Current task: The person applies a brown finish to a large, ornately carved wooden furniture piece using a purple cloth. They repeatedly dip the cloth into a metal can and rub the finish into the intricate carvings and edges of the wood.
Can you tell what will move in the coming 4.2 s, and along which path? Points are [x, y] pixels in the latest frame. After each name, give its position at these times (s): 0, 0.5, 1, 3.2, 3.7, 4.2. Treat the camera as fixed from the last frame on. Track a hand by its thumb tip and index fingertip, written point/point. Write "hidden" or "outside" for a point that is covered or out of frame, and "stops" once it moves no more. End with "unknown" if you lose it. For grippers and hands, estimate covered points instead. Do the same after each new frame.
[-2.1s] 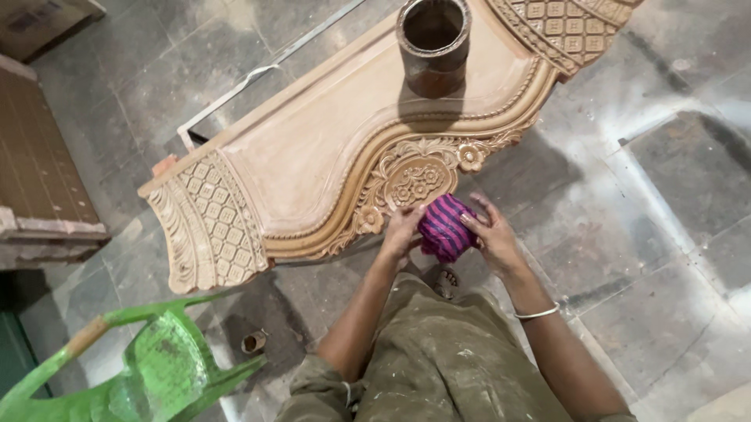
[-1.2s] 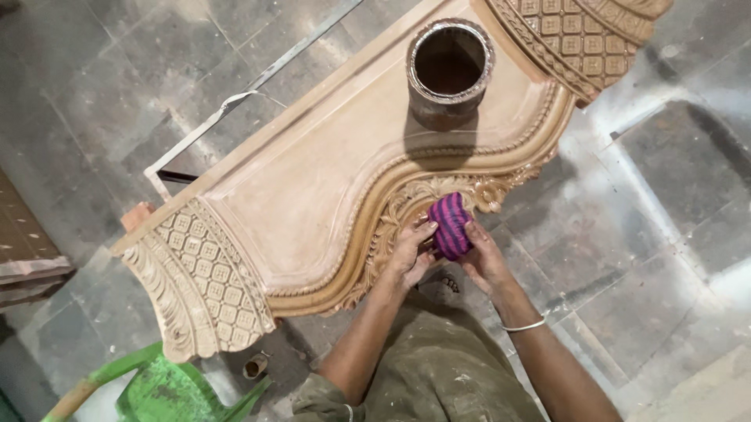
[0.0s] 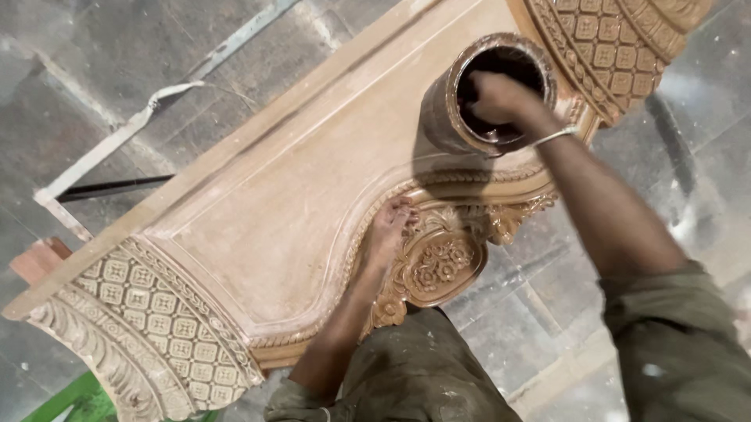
purple striped cloth: [468, 155] [466, 119] [495, 105] [446, 152] [443, 154] [443, 146]
left hand: [405, 212]/[408, 203] [407, 210]/[409, 203] [398, 210]/[398, 203] [377, 125]/[371, 122] stops
right hand: [478, 103]/[470, 80] [467, 128]/[468, 121] [506, 100]/[485, 91] [449, 154]/[456, 144] [446, 163]/[452, 153] [448, 155]/[446, 140]

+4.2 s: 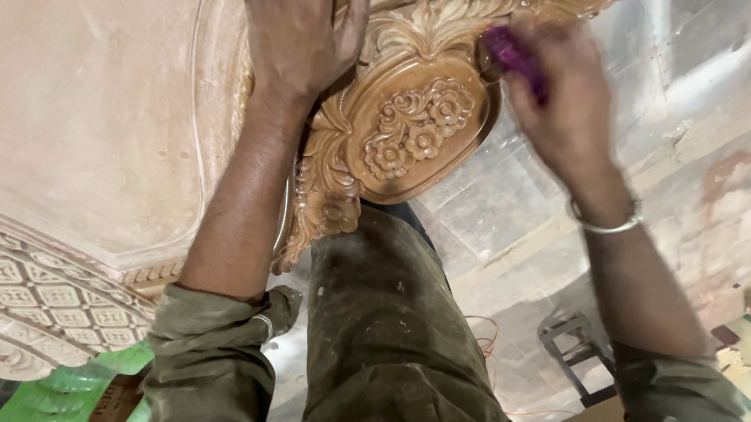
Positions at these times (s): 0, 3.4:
purple striped cloth: [514, 59] [401, 25]
right hand: [523, 80]/[525, 43] [393, 42]/[395, 22]

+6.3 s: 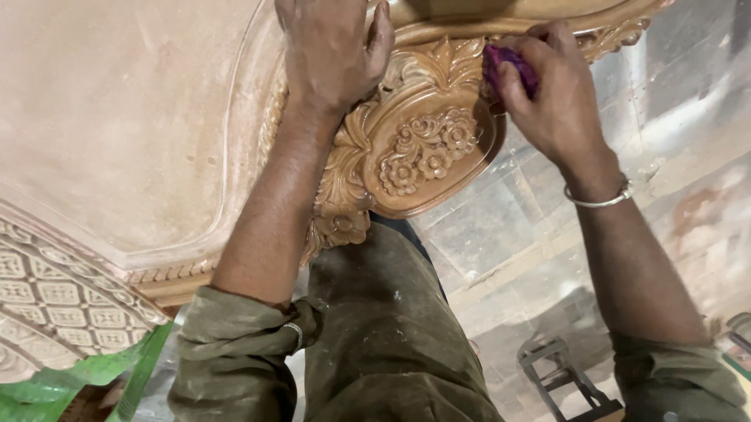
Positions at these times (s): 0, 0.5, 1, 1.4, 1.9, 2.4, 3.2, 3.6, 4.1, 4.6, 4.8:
purple striped cloth: [509, 68] [528, 58] [491, 62] [522, 61] [524, 57] [523, 57] [552, 59] [572, 48] [499, 18] [581, 31] [425, 34]
right hand: [508, 72]/[506, 48] [523, 46]/[517, 19] [494, 55]/[498, 43] [518, 51]/[535, 31] [531, 39]/[548, 14] [524, 52]/[547, 43] [529, 87]/[527, 76] [554, 54]/[583, 19] [491, 72]/[495, 10] [579, 53]/[579, 25] [444, 78]/[414, 43]

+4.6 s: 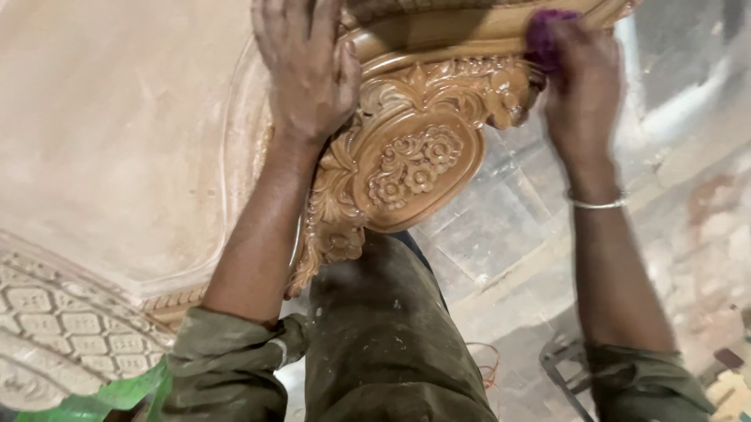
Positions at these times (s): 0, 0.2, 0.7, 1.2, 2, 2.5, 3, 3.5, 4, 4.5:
purple striped cloth: [548, 38] [397, 55] [461, 92] [482, 105] [413, 73] [446, 74] [441, 43] [608, 5] [513, 22] [433, 65]
left hand: [345, 42]/outside [345, 42]/outside [344, 37]/[330, 5] [351, 43]/outside [335, 45]/[335, 5] [345, 68]/[335, 13] [349, 65]/[342, 17] [361, 68]/[360, 22] [357, 69]/[356, 7] [360, 76]/[348, 10]
right hand: [549, 58]/[545, 32] [421, 94]/[388, 65] [465, 130]/[456, 95] [484, 120]/[484, 90] [424, 94]/[411, 68] [442, 79]/[447, 67] [463, 63]/[440, 27] [602, 14]/outside [506, 52]/[503, 25] unknown

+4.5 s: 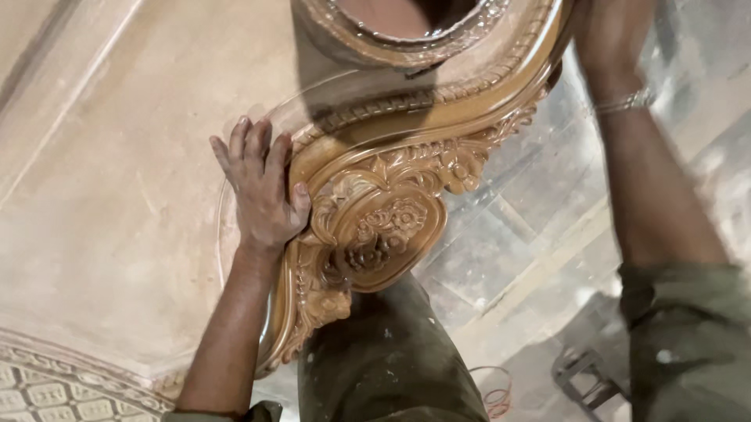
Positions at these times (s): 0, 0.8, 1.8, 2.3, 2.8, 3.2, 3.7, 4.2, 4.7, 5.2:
purple striped cloth: [373, 153] [275, 228] [379, 129] [460, 52] [523, 44] [445, 161] [371, 172] [359, 176] [383, 169] [363, 180]
left hand: [307, 182]/[289, 131] [202, 292]/[184, 262] [331, 200]/[285, 163] [329, 196]/[287, 157] [312, 191]/[275, 155] [297, 180]/[261, 148] [299, 171]/[263, 139] [296, 171]/[263, 141] stops

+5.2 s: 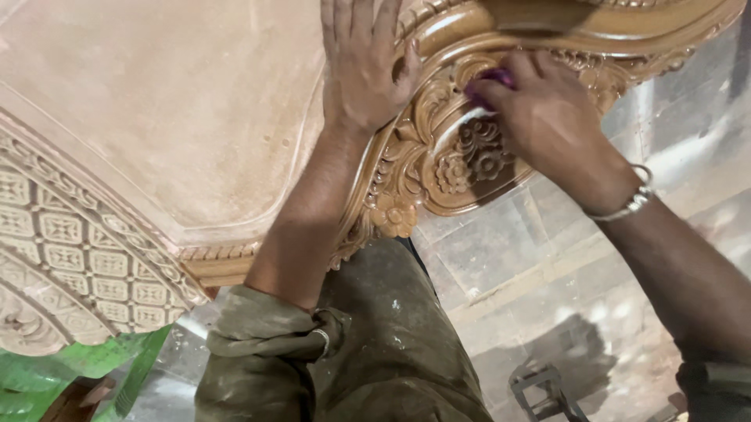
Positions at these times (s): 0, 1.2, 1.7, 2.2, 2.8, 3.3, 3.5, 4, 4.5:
purple striped cloth: [489, 84] [473, 85] [503, 87] [463, 91] [469, 59] [479, 71] [489, 56] [460, 59] [480, 96]
right hand: [504, 93]/[487, 83] [469, 120]/[464, 91] [463, 101]/[462, 89] [440, 109]/[448, 91] [459, 82]/[451, 70] [455, 76]/[448, 66] [456, 74]/[454, 66] [467, 76]/[461, 68] [454, 115]/[458, 97]

